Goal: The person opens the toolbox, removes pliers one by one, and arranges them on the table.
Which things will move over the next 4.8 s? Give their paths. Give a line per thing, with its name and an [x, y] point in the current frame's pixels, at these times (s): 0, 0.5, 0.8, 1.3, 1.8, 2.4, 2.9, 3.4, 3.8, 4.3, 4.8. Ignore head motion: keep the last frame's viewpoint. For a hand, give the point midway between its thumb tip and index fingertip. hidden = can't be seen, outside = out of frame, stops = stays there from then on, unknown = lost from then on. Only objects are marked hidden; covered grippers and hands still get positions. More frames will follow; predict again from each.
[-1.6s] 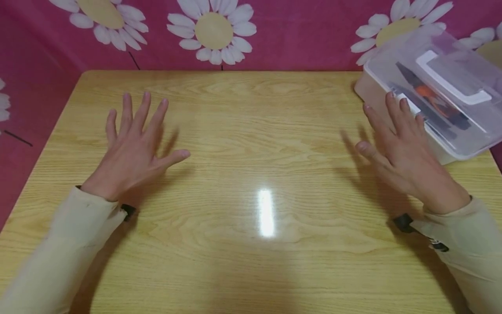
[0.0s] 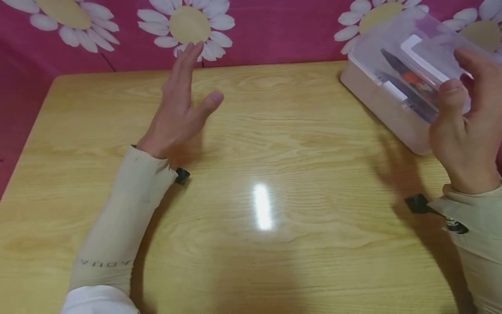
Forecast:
translucent plastic toolbox: [416, 77] [416, 77] [416, 77] [416, 77] [412, 80] [413, 80] [418, 80] [417, 81] [414, 85] [408, 94] [385, 96]
left hand: [218, 71] [248, 46] [260, 41] [271, 43] [268, 48] [268, 51] [279, 55] [312, 50] [339, 39] [348, 40] [337, 56]
right hand: [443, 71] [487, 60] [497, 56] [490, 65] [482, 69] [466, 82] [480, 75] [482, 78] [475, 79] [462, 83] [449, 83]

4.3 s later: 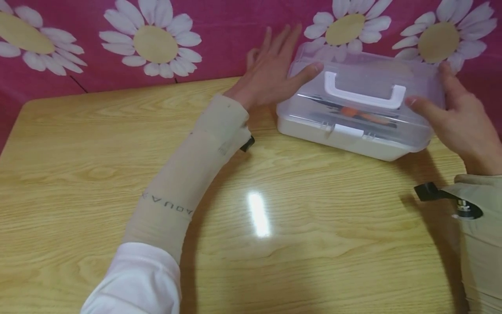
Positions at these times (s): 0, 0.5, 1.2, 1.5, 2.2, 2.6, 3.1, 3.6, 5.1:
translucent plastic toolbox: [359, 101] [343, 103] [318, 103] [304, 104] [266, 109] [247, 113] [228, 120] [213, 131] [211, 140]
left hand: [310, 50] [300, 65] [275, 71] unknown
right hand: [423, 85] [411, 86] [379, 81] [362, 81] [325, 80] [305, 81] [282, 86] [270, 96] [269, 106]

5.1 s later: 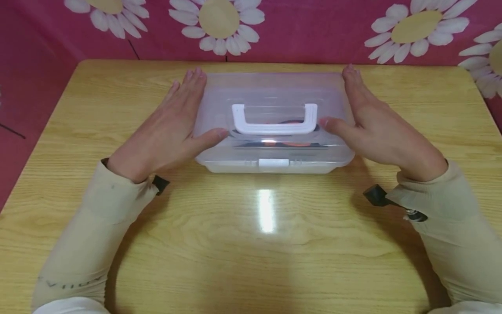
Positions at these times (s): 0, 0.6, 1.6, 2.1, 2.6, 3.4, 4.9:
left hand: [218, 105] [219, 110] [215, 116] [214, 116] stops
right hand: [334, 96] [333, 98] [353, 77] [345, 88] [329, 109] [287, 158] [257, 183]

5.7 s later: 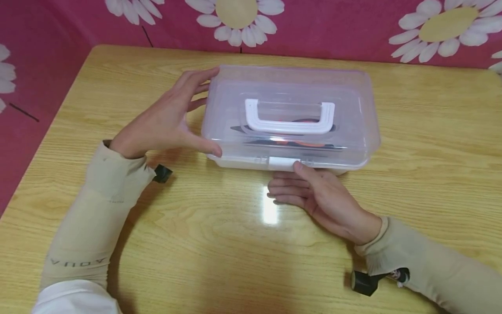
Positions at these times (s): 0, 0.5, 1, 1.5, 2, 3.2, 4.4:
right hand: [286, 169] [288, 168] [289, 168] [289, 170] [289, 172] [281, 181] [277, 208]

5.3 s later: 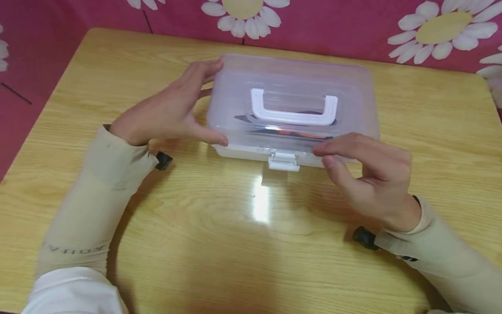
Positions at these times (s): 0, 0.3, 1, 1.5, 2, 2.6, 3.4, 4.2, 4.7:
right hand: [323, 158] [348, 135] [350, 100] [354, 93] [358, 88] [357, 97] [366, 101] [363, 115] [364, 116]

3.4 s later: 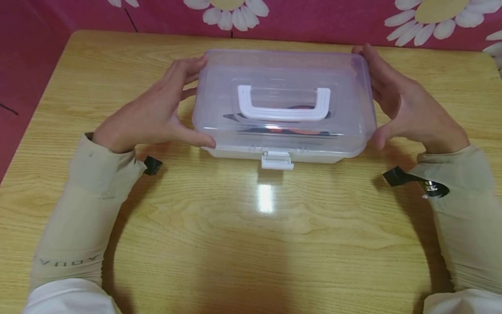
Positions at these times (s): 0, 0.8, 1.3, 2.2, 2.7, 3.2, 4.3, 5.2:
left hand: [215, 106] [214, 110] [213, 113] [211, 102] [208, 102] [208, 103] [205, 88] [202, 83]
right hand: [362, 92] [360, 106] [361, 107] [364, 102] [367, 100] [371, 104] [378, 97] [387, 89]

